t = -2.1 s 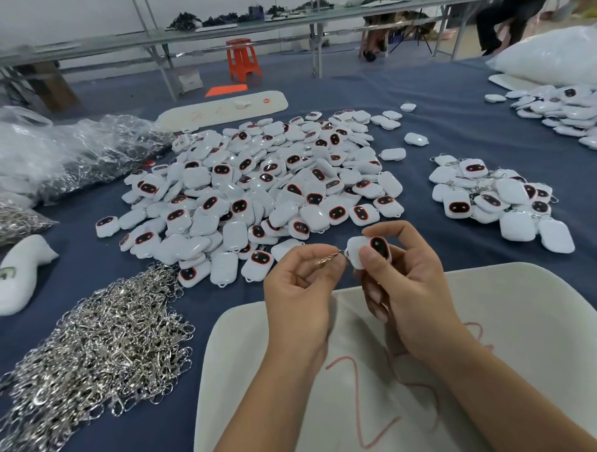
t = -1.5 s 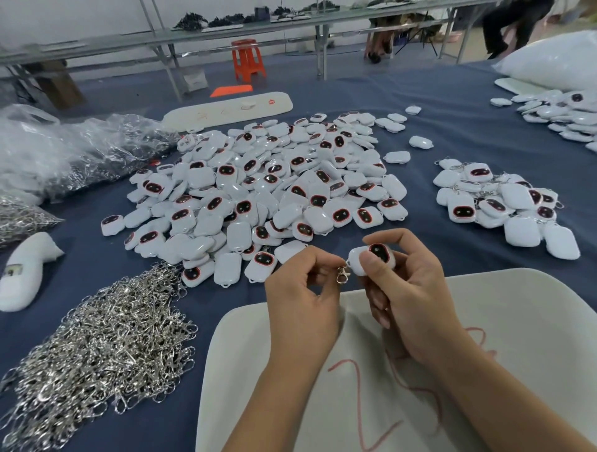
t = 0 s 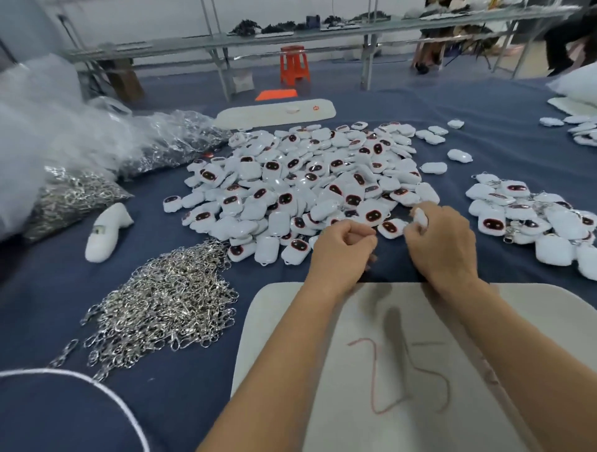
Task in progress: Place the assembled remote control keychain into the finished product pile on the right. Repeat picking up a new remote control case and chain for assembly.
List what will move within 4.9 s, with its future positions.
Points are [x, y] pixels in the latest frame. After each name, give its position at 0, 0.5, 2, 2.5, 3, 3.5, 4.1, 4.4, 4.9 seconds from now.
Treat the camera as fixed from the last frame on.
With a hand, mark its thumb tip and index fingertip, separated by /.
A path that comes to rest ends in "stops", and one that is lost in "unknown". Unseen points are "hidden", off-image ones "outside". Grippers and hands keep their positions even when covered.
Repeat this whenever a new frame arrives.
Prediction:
white remote control case: [420, 219] hidden [393, 268] [400, 262] [398, 262] [408, 259] [397, 271] [396, 268] [409, 257]
silver keychain clasp: hidden [224, 294] [360, 260] [365, 255] [368, 262] [373, 257] [356, 278] [365, 266] [370, 252]
left hand: [367, 241]/[374, 238] [187, 256]/[200, 255] [352, 259]/[352, 251] [358, 259]/[353, 249] [368, 257]/[368, 260] [367, 259]/[369, 259] [333, 242]/[337, 245] [334, 246]/[338, 252] [360, 259]/[364, 253]
right hand: [420, 223]/[419, 228] [223, 291]/[235, 281] [365, 270]/[375, 275] [369, 260]/[369, 261] [377, 254]/[375, 253] [380, 254]/[379, 254] [370, 270]/[368, 271] [369, 266]/[378, 269] [378, 254]/[387, 258]

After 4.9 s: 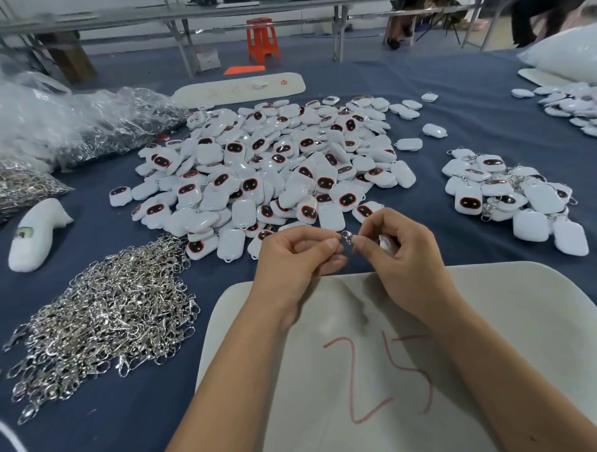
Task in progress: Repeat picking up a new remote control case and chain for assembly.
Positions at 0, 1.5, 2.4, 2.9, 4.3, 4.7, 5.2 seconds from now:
white remote control case: [388, 243] [383, 248] [393, 241] [389, 244] [383, 232] [389, 239] [385, 242]
silver keychain clasp: [346, 240] [344, 243] [351, 239] [352, 243] [356, 254] [367, 261] [363, 261]
left hand: [335, 248]/[339, 242] [338, 244]/[341, 242] [340, 244]/[345, 241] [346, 244]/[354, 244] [335, 250]/[346, 254] [350, 250]/[358, 257] [350, 261]/[358, 264]
right hand: [354, 241]/[364, 246] [349, 246]/[345, 234] [357, 239]/[351, 236] [354, 243]/[349, 242] [370, 223]/[376, 218] [382, 222]/[377, 234] [375, 229]/[372, 239]

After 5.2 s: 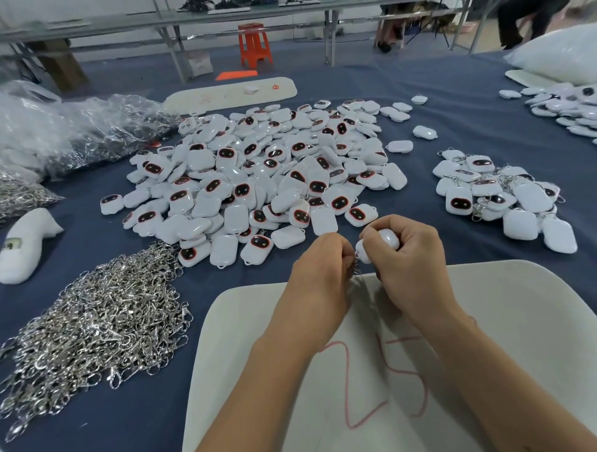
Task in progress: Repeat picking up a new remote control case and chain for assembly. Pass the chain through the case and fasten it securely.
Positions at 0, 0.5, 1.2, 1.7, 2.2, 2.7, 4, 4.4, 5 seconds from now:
white remote control case: [377, 244] [375, 244] [374, 243] [369, 242] [374, 234] [370, 241] [364, 233] [361, 236] [365, 242]
silver keychain clasp: [355, 264] [353, 263] [352, 260] [347, 257] [349, 247] hidden [327, 241] [325, 239] [331, 247]
left hand: [343, 264]/[351, 267] [340, 258]/[346, 263] [339, 255]/[345, 258] [337, 256]/[346, 259] [341, 244]/[347, 244] [330, 253]/[340, 255] [338, 240]/[334, 241] [340, 241]/[327, 238] [336, 250]/[339, 240]
right hand: [366, 232]/[364, 242] [367, 230]/[365, 240] [366, 230]/[366, 240] [361, 225]/[360, 238] [371, 216]/[367, 232] [362, 225]/[360, 238] [365, 218]/[352, 227] [359, 221]/[353, 236] [362, 225]/[358, 238]

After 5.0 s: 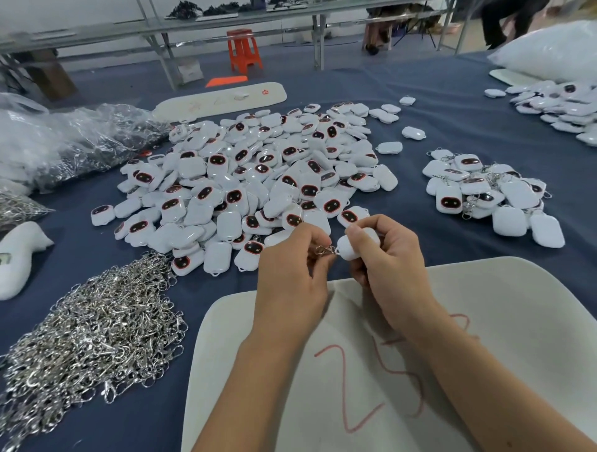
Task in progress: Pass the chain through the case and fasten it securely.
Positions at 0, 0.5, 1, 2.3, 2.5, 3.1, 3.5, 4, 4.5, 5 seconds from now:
white remote control case: [357, 244] [359, 242] [361, 238] [442, 184] stops
silver keychain clasp: [324, 251] [328, 257] [343, 253] [429, 185] hidden hidden hidden hidden hidden hidden
white remote control case: [353, 216] [353, 216] [353, 216] [353, 216] [353, 216] [353, 216] [357, 238] [256, 296] [193, 302] [309, 237]
silver keychain clasp: hidden hidden hidden hidden hidden hidden hidden hidden [169, 323] [267, 241]
left hand: [329, 254]/[331, 243] [327, 259]/[325, 237] [337, 252]/[342, 249] [414, 193]/[417, 189] [413, 202]/[419, 194] [325, 250]/[331, 225] [321, 236]/[332, 224] [216, 275]/[227, 264] [133, 283]/[150, 265] [253, 238]/[266, 234]
right hand: [353, 227]/[350, 240] [353, 227]/[349, 240] [356, 223]/[352, 236] [454, 182]/[476, 174] [441, 207]/[473, 184] [345, 247]/[344, 212] [350, 242]/[351, 220] [240, 300]/[247, 291] [165, 320]/[177, 315] [271, 240]/[259, 238]

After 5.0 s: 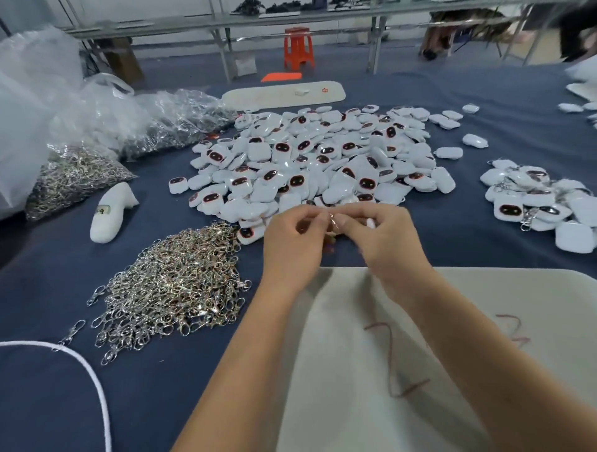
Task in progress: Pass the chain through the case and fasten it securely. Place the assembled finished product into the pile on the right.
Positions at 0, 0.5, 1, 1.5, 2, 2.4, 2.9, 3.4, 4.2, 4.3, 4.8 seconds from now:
white remote control case: [370, 224] [428, 242] [424, 245] [432, 242] stops
silver keychain clasp: [332, 222] [385, 233] [386, 239] [396, 243] [397, 230] [396, 230] [398, 240] [397, 239] [394, 246] [393, 244] [391, 238]
left hand: [318, 218]/[331, 216] [376, 238]/[374, 228] [380, 246]/[378, 237] [387, 240]/[392, 241] [386, 235]/[395, 238] [386, 235]/[395, 238] [384, 234]/[394, 238] [386, 232]/[395, 237] [387, 235]/[399, 241] [388, 233]/[397, 241] [376, 229]/[387, 236]
right hand: [336, 221]/[328, 217] [396, 236]/[395, 233] [393, 242]/[390, 242] [399, 234]/[395, 236] [401, 228]/[397, 233] [399, 229]/[395, 233] [402, 229]/[397, 234] [399, 228]/[395, 233] [399, 243]/[394, 245] [399, 241]/[395, 244] [395, 236]/[391, 237]

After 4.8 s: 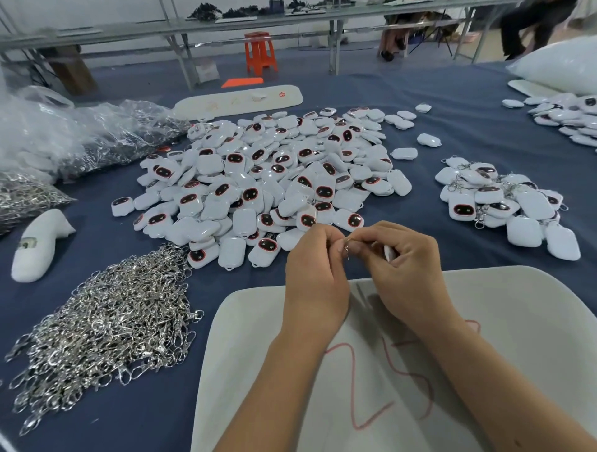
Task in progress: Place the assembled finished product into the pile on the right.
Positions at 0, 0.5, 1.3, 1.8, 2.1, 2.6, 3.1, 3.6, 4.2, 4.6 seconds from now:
white remote control case: [389, 252] [381, 233] [379, 245] [376, 249] [375, 242] [374, 238] [379, 256] stops
silver keychain clasp: [346, 250] [355, 255] [353, 259] [353, 265] [351, 254] [341, 246] [346, 245] [349, 256] stops
left hand: [330, 241]/[342, 249] [335, 252]/[347, 255] [332, 273]/[347, 264] [331, 276]/[349, 269] [340, 249]/[349, 258] [345, 249]/[352, 237] [346, 253]/[345, 252] [347, 251]/[353, 252] [337, 250]/[345, 256] [337, 249]/[343, 258]
right hand: [351, 247]/[346, 249] [375, 232]/[379, 219] [368, 240]/[363, 235] [363, 245]/[362, 240] [363, 236]/[368, 232] [364, 231]/[370, 226] [356, 245]/[346, 240] [356, 247]/[354, 247] stops

